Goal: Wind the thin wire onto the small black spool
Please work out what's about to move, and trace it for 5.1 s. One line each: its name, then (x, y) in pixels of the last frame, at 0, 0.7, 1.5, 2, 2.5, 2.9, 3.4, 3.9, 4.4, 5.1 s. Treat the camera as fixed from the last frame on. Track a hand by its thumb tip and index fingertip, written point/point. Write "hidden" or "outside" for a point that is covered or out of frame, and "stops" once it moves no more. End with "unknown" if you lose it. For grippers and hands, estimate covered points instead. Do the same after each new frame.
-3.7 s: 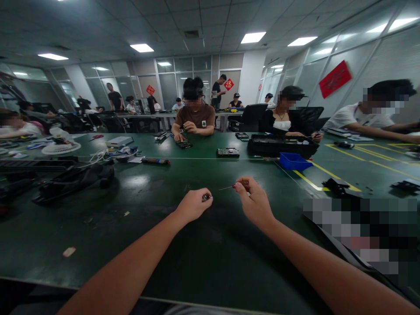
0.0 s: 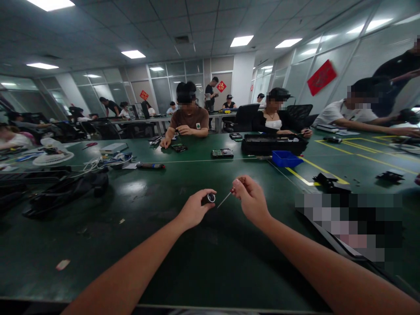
small red-handled screwdriver: (229, 195) (224, 189) (221, 192) (221, 195) (221, 191) (224, 190) (223, 190) (223, 190) (221, 195) (221, 191)
right hand: (234, 180)/(232, 186) (231, 182)/(229, 183) (223, 189)/(225, 190) (226, 188)/(221, 189) (226, 185)/(223, 187) (233, 177)/(230, 184) (229, 181)/(226, 187) (227, 181)/(227, 190) (224, 190)/(223, 193) (227, 187)/(225, 187)

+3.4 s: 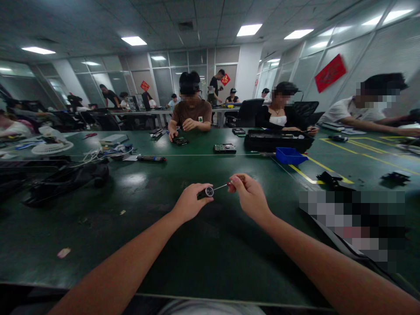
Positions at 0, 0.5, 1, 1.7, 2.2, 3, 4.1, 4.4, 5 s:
right hand: (233, 176)/(230, 181) (231, 176)/(230, 185) (228, 185)/(226, 188) (231, 182)/(228, 182) (239, 171)/(235, 179) (231, 180)/(228, 183) stops

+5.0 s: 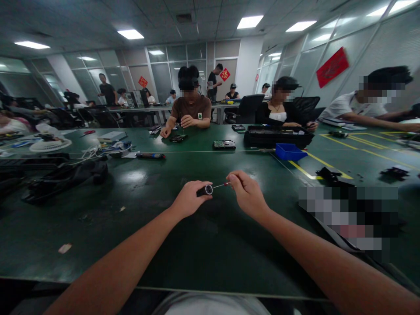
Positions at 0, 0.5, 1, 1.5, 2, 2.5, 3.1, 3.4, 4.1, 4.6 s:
right hand: (231, 176)/(226, 181) (235, 168)/(233, 175) (230, 175)/(228, 176) (231, 173)/(229, 175) (225, 178)/(230, 184) (228, 176)/(226, 183) (228, 178)/(227, 177) (235, 169)/(235, 176) (231, 172)/(229, 176) (230, 176)/(227, 182)

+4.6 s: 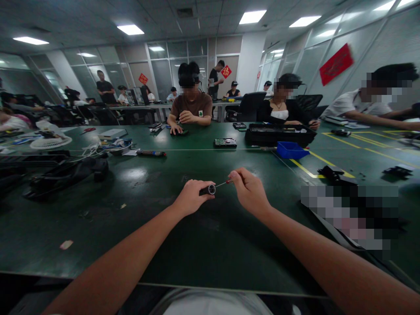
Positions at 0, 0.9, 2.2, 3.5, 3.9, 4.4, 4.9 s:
black wristwatch with silver bezel: (210, 190) (210, 186) (208, 184) (208, 183) (207, 178) (209, 182) (209, 182)
left hand: (214, 195)/(216, 185) (212, 190)/(215, 180) (211, 189)/(213, 178) (210, 188)/(211, 179) (211, 182)/(211, 173) (210, 186)/(213, 176) (211, 187)/(212, 176)
right hand: (232, 174)/(229, 180) (235, 168)/(232, 173) (233, 170)/(230, 173) (228, 175)/(226, 177) (236, 166)/(232, 171) (237, 166)/(233, 174) (232, 169)/(230, 178)

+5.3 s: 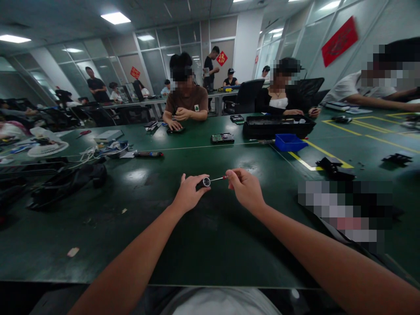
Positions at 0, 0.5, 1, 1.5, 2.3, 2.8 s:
left hand: (209, 187)/(209, 177) (209, 188)/(210, 178) (208, 188)/(210, 179) (210, 191)/(212, 181) (213, 184)/(210, 181) (215, 190)/(212, 188)
right hand: (227, 171)/(226, 178) (228, 174)/(223, 175) (234, 166)/(233, 171) (230, 170)/(228, 174) (233, 170)/(231, 172) (235, 168)/(232, 171)

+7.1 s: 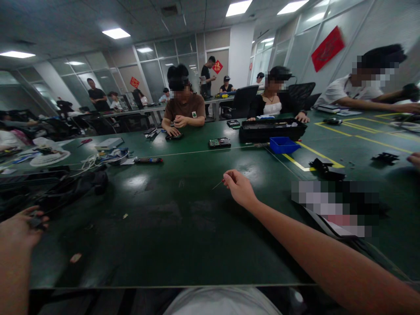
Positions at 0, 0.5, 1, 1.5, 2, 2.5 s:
black wristwatch with silver bezel: hidden (177, 179) (206, 188) stops

